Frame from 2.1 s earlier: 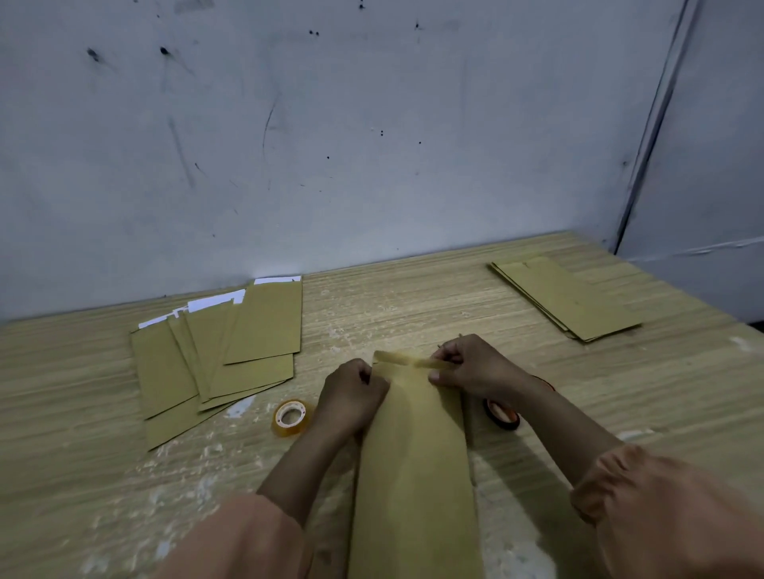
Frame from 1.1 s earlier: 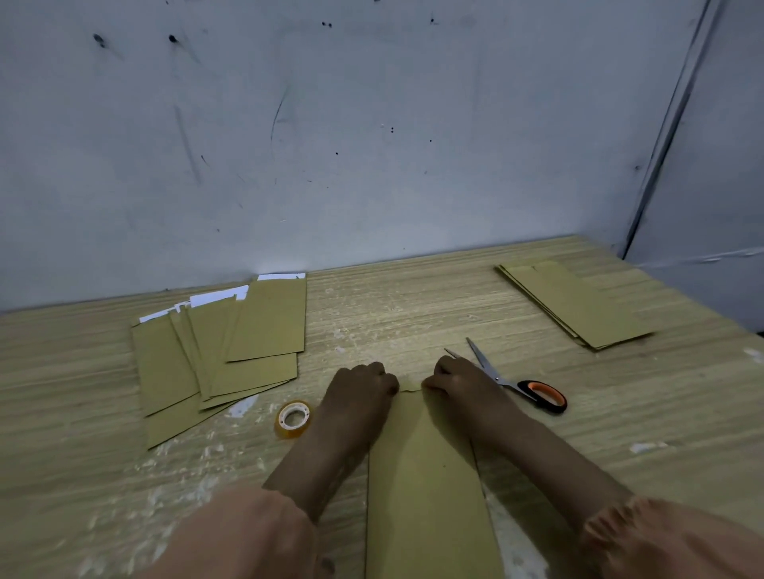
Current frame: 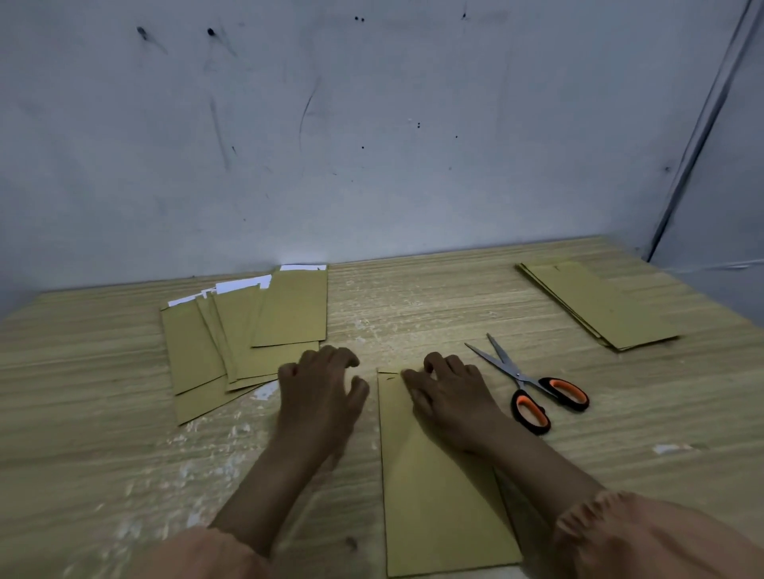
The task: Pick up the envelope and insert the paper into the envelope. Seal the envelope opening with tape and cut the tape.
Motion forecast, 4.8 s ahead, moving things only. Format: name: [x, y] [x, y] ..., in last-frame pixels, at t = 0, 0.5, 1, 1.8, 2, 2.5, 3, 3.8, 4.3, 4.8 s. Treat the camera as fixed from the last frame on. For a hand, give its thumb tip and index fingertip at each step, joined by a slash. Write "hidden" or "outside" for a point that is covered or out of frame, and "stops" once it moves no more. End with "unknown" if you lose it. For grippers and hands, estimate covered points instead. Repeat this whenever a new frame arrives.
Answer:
roll of clear yellowish tape: [317, 403] [319, 402] [327, 393] [378, 349] [393, 348] [398, 347] [381, 346] [374, 342] [375, 344] [375, 349]
left hand: [361, 361]/[360, 341] [341, 399]/[327, 378] [335, 406]/[328, 406] [378, 360]/[378, 357] [389, 357]/[393, 351] [393, 358]/[395, 350] [414, 334]/[386, 350] [402, 326]/[374, 354] [392, 335]/[382, 345] [392, 343]/[388, 348]
right hand: [410, 380]/[402, 363] [409, 384]/[396, 362] [408, 385]/[395, 362] [428, 350]/[423, 332] [427, 337]/[417, 315] [423, 340]/[419, 341] [438, 328]/[439, 341] [456, 327]/[453, 342] [450, 340]/[446, 353] [450, 348]/[456, 363]

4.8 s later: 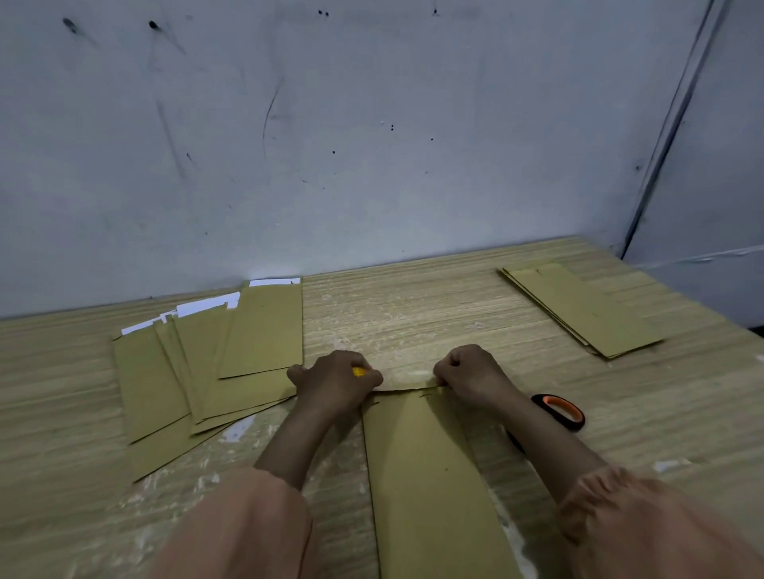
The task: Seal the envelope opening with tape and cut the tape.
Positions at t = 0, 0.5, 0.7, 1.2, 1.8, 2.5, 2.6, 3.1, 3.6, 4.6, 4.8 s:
roll of clear yellowish tape: [358, 372] [364, 378] [363, 377] [365, 378] [367, 380] [368, 381] [368, 382] [370, 380] [371, 381] hidden hidden
left hand: [376, 365]/[372, 371] [379, 375]/[372, 383] [379, 376]/[369, 384] [379, 382]/[364, 379] [380, 380]/[369, 382] [378, 382]/[365, 381] [377, 382]/[365, 380] [377, 381]/[363, 378] [377, 380]/[361, 378] [371, 376]/[348, 392] [363, 383]/[345, 391]
right hand: [438, 366]/[444, 382] [435, 372]/[447, 388] [434, 372]/[451, 385] [439, 374]/[455, 382] [437, 378]/[451, 384] [438, 382]/[449, 387] [439, 381]/[448, 385] [439, 383]/[469, 370] [446, 364]/[460, 357] [380, 391]/[389, 388] [381, 392]/[390, 388]

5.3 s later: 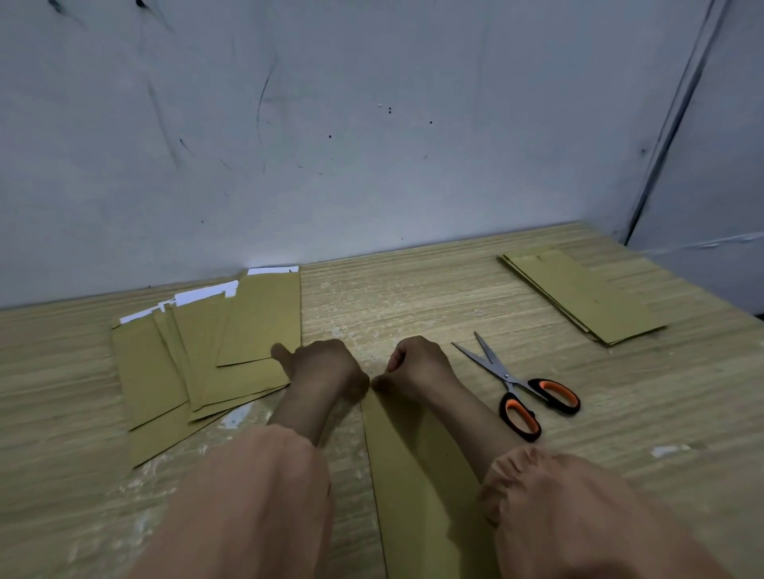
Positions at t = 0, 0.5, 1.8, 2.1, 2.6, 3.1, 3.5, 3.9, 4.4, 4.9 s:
brown envelope with folded flap: [431, 470] [431, 466] [437, 458] [440, 461] [443, 461] [446, 463] [450, 483] stops
scissors with black and orange handles: [514, 383] [514, 383] [514, 383] [514, 383] [514, 383] [514, 383] [509, 380] [516, 383] [437, 406] [426, 435]
left hand: [352, 379]/[336, 377] [361, 362]/[347, 379] [343, 378]/[332, 384] [348, 383]/[330, 394] [346, 376]/[335, 396] [346, 375]/[335, 393] [349, 374]/[341, 395] [351, 374]/[346, 392] [344, 371]/[345, 387] [344, 372]/[348, 384]
right hand: [371, 377]/[390, 376] [368, 380]/[386, 374] [361, 383]/[385, 370] [361, 384]/[383, 372] [364, 384]/[379, 373] [365, 380]/[381, 373] [498, 369]/[496, 360] [513, 384]/[531, 378] [413, 417]/[429, 424] [410, 408]/[405, 461]

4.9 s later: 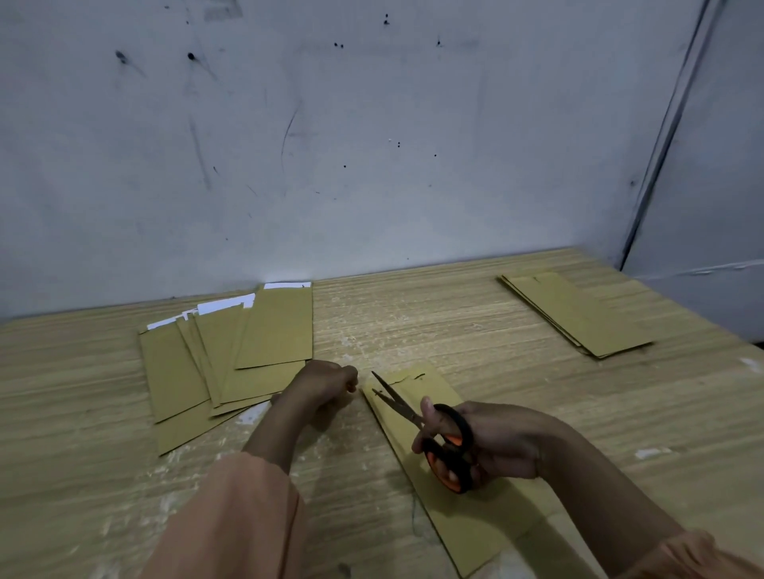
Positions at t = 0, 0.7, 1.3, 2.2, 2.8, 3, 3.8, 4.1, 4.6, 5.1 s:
scissors with black and orange handles: [426, 429] [393, 423] [390, 423] [391, 425] [391, 428] [391, 428] [391, 427] [390, 426] [391, 424] [398, 421]
left hand: [351, 377]/[355, 387] [344, 375]/[351, 389] [344, 378]/[344, 394] [329, 408]/[330, 410] [315, 407]/[323, 400] [317, 404]/[322, 400] [332, 402]/[307, 377] [342, 412]/[303, 369] [328, 378]/[342, 376] [347, 377]/[363, 382]
right hand: [412, 400]/[407, 454] [384, 381]/[377, 441] [376, 388]/[375, 441] [374, 395]/[375, 444] [371, 400]/[379, 446] [372, 399]/[378, 447] [369, 400]/[381, 446] [370, 396]/[378, 446] [380, 383]/[380, 446] [393, 377]/[390, 448]

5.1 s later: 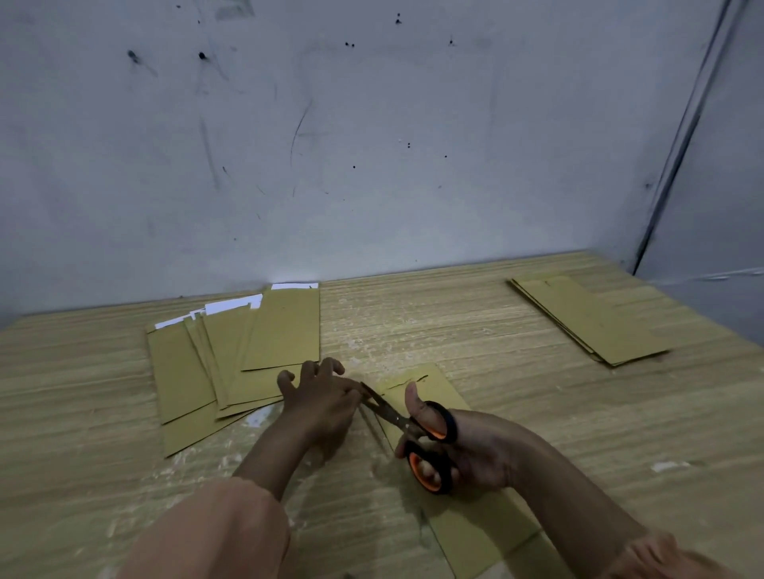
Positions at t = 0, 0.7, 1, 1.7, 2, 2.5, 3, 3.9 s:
brown envelope with folded flap: [448, 466] [455, 461] [458, 455] [446, 442] [448, 445] [452, 447] [478, 414] [484, 442]
scissors with black and orange handles: [408, 430] [513, 409] [527, 429] stops
left hand: [354, 381]/[370, 386] [374, 382]/[368, 376] [374, 367]/[377, 362] [370, 344]/[377, 355] [370, 338]/[378, 360] [385, 329]/[394, 350] [438, 337]/[444, 346] [474, 336]/[474, 344]
right hand: [402, 383]/[398, 455] [525, 435]/[541, 396] [450, 354]/[461, 351] [453, 332]/[447, 342] [461, 330]/[465, 328] [477, 326]/[465, 334] [496, 337]/[490, 340] [477, 341]/[489, 322]

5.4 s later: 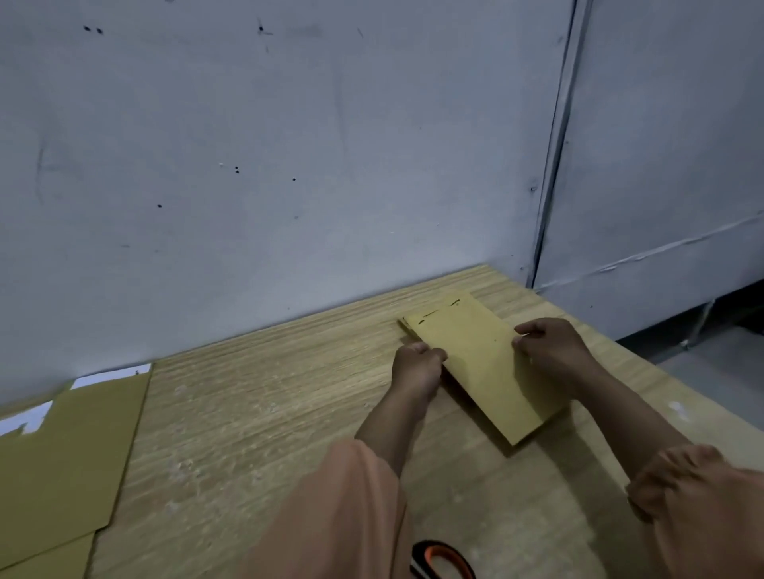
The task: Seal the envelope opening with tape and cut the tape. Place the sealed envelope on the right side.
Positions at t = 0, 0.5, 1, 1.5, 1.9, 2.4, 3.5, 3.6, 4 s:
brown envelope with folded flap: [489, 363] [483, 363] [492, 341] stops
brown envelope with white paper: [72, 454] [72, 454] [72, 454] [72, 454] [72, 454] [82, 458] [71, 563] outside outside
left hand: [442, 355]/[447, 353] [429, 353]/[440, 352] [252, 413]/[261, 412] [35, 497]/[28, 488] [50, 478]/[9, 494] [86, 469]/[14, 476] outside outside outside
right hand: [514, 334]/[513, 326] [501, 343]/[506, 332] [337, 389]/[345, 377] [127, 493]/[149, 462] [75, 502]/[99, 469] [79, 515]/[100, 476] [174, 399]/[155, 432] [188, 431]/[173, 464] [200, 534]/[202, 563]

